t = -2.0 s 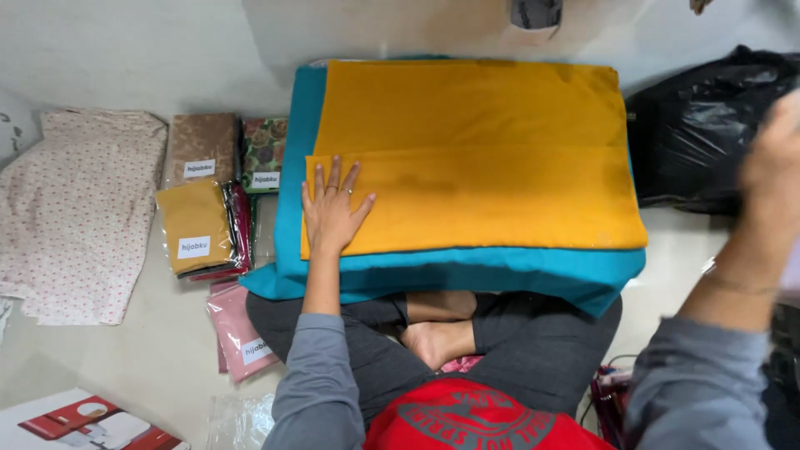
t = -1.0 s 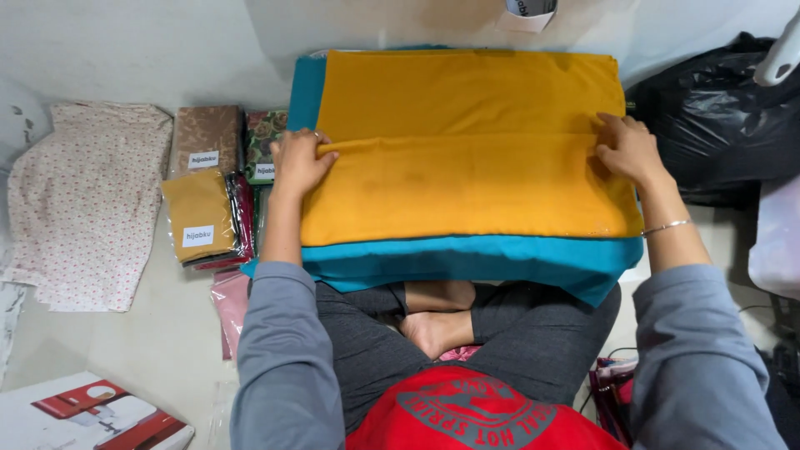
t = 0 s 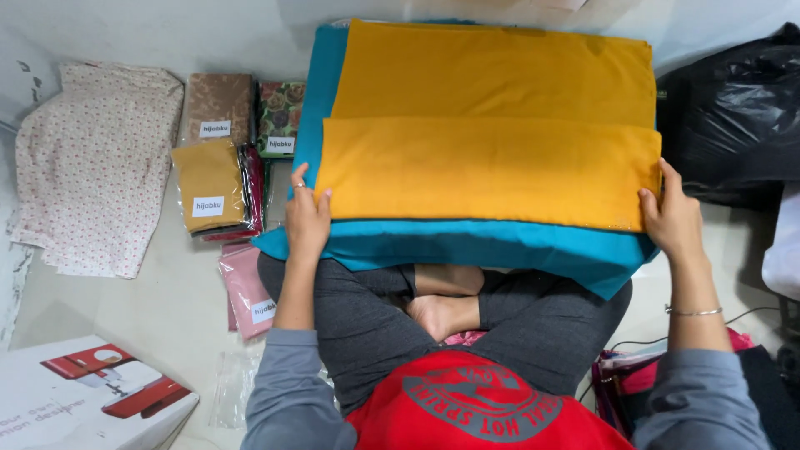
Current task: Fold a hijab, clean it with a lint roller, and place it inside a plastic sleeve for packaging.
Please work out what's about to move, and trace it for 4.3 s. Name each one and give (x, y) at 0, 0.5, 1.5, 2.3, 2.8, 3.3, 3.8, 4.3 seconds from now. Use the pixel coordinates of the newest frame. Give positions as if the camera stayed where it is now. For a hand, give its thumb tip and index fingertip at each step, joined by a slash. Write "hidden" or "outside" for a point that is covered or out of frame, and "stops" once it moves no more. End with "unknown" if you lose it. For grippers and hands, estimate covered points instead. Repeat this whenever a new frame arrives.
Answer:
mustard yellow beaded hijab: (490, 130) (494, 126) (495, 142) (500, 178) (497, 179) (490, 170) (491, 164) (498, 161)
teal table cover cloth: (475, 244) (475, 244) (475, 244) (475, 244) (475, 244) (479, 84) (478, 80) (480, 226)
left hand: (329, 192)/(302, 164) (332, 144)/(304, 114) (365, 61)/(348, 54) (338, 157)/(339, 141) (319, 193)/(338, 182) (320, 125)/(311, 100) (327, 112)/(318, 88) (308, 127)/(298, 120)
right hand: (639, 193)/(662, 161) (666, 144)/(683, 133) (632, 82)/(645, 82) (712, 182)/(715, 163) (691, 213)/(681, 201) (653, 119)/(662, 114) (662, 115)/(664, 112) (659, 152)/(671, 155)

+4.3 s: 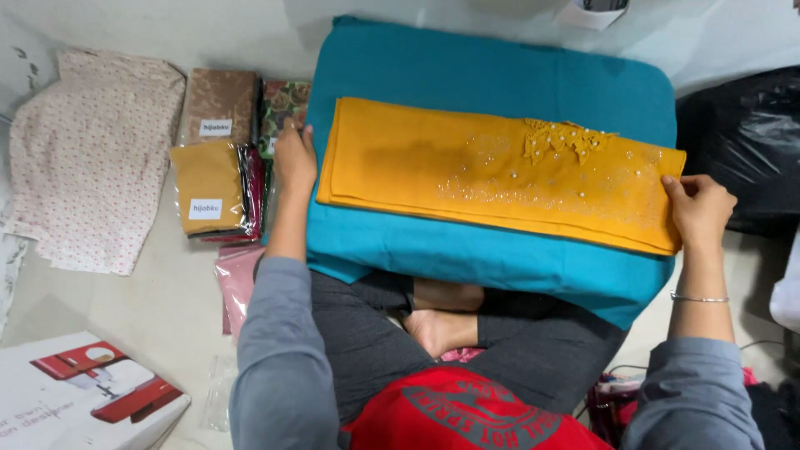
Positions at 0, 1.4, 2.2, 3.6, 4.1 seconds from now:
mustard yellow beaded hijab: (502, 172) (512, 153) (499, 155) (513, 140) (506, 137)
teal table cover cloth: (481, 240) (486, 228) (484, 222) (492, 220) (492, 212)
left hand: (311, 126)/(301, 119) (318, 142)/(301, 139) (365, 104)/(343, 71) (403, 243)/(389, 196) (313, 179)/(290, 160)
right hand: (667, 177)/(678, 181) (662, 174)/(676, 181) (620, 129)/(640, 105) (665, 204)/(668, 206) (671, 209)/(659, 212)

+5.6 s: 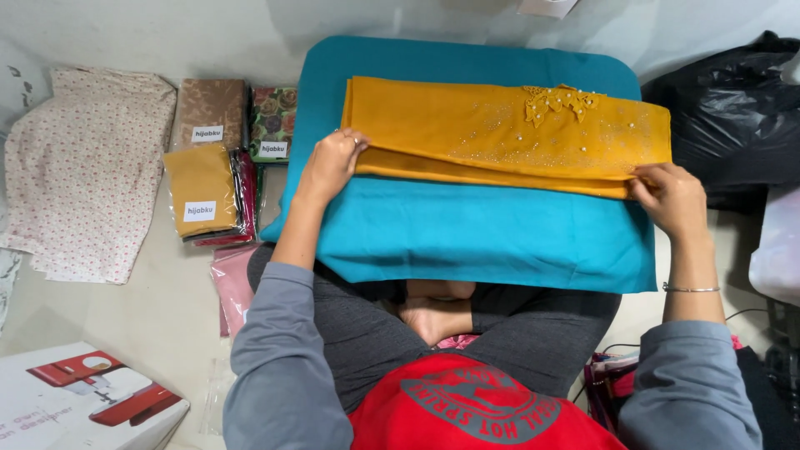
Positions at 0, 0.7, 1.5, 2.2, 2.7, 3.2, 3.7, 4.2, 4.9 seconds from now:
mustard yellow beaded hijab: (506, 138) (505, 120) (474, 168) (480, 165) (481, 171) (482, 176) (500, 163) (508, 150) (580, 93)
left hand: (364, 146)/(366, 142) (348, 128)/(350, 120) (376, 120)/(363, 104) (421, 164)/(414, 127) (489, 141)/(491, 108) (496, 153)/(490, 126) (551, 120)/(549, 120) (545, 51)/(550, 40) (533, 39)/outside
right hand: (632, 181)/(636, 177) (678, 160)/(676, 154) (621, 129)/(632, 114) (585, 191)/(613, 160) (621, 225)/(645, 228) (504, 254)/(491, 235) (524, 219)/(507, 208) (594, 171)/(572, 157) (700, 98)/(740, 57)

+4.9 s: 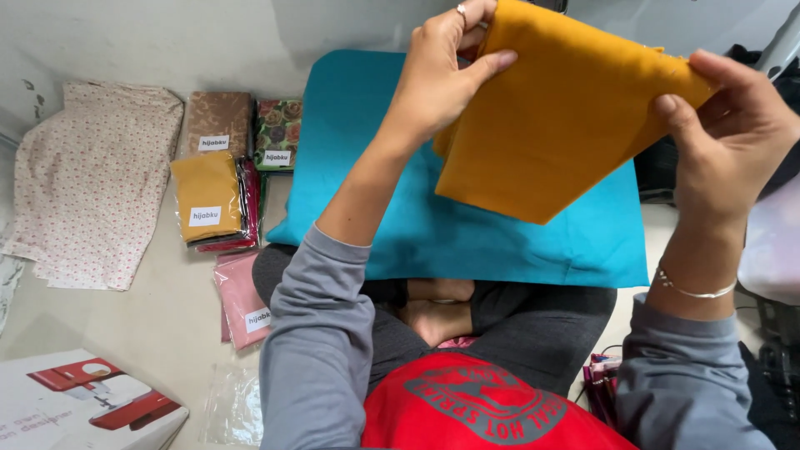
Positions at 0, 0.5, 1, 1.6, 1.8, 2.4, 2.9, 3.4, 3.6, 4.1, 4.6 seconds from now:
mustard yellow beaded hijab: (562, 106) (554, 108) (495, 147) (464, 173) (462, 174) (457, 173) (454, 175) (453, 178) (458, 178) stops
left hand: (515, 53)/(512, 14) (505, 50)/(478, 37) (509, 21)/(499, 4) (398, 178)/(386, 168) (397, 181)/(382, 173) (404, 155)/(411, 170) (394, 186)/(391, 173) (406, 198)/(366, 135) (448, 154)/(421, 120) (474, 200)/(453, 156) (455, 165)/(430, 125)
right hand: (666, 103)/(698, 68) (644, 109)/(689, 65) (602, 141)/(611, 133) (461, 253)/(437, 224) (458, 240)/(435, 220) (470, 193)/(457, 180) (439, 254)/(422, 222) (517, 166)/(530, 155) (520, 165)/(525, 158) (516, 170)/(521, 155) (511, 164)/(510, 147)

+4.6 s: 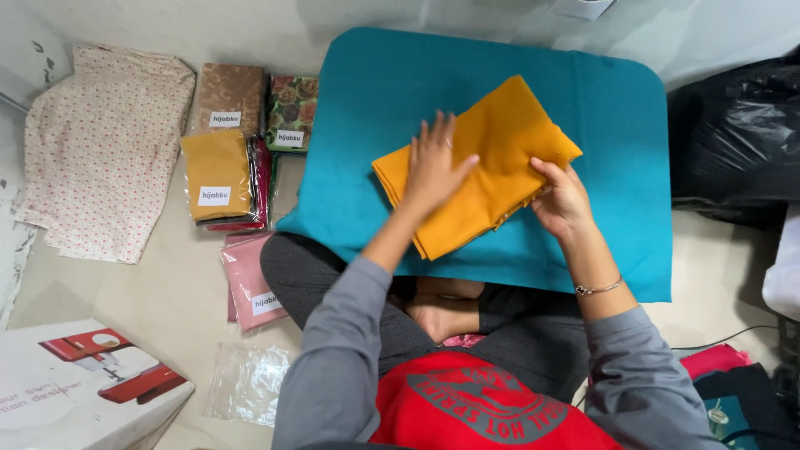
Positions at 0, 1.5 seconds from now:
mustard yellow beaded hijab: (479, 167) (428, 200)
left hand: (475, 157)/(452, 113) (428, 154)/(426, 144)
right hand: (536, 161)/(536, 142) (475, 244)/(459, 211)

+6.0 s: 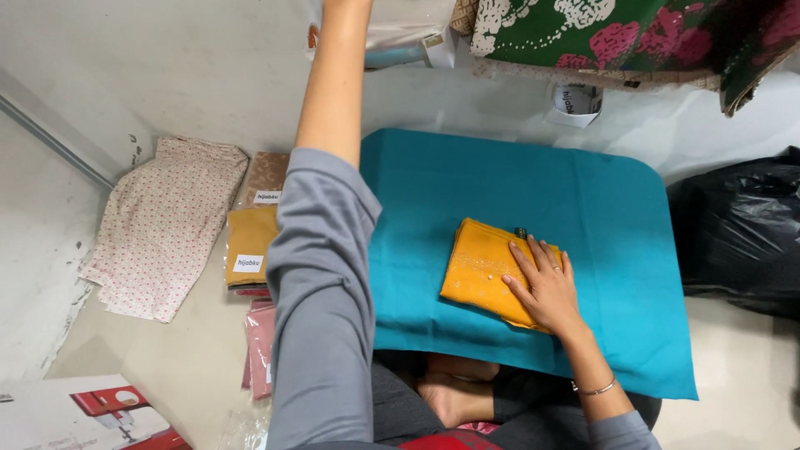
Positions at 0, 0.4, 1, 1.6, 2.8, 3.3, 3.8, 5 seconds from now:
mustard yellow beaded hijab: (502, 273) (500, 274) (491, 294) (491, 294) (500, 285) (526, 300) (517, 301) (517, 285)
clear plastic sleeve: hidden hidden (458, 243) (457, 243) (384, 237) stops
right hand: (505, 278)/(512, 242) (505, 280)/(512, 245) (504, 267)/(514, 242) (511, 276)/(514, 275) (525, 290)/(539, 265) (555, 310)/(558, 278) (552, 302)/(550, 279) (533, 273)/(552, 270)

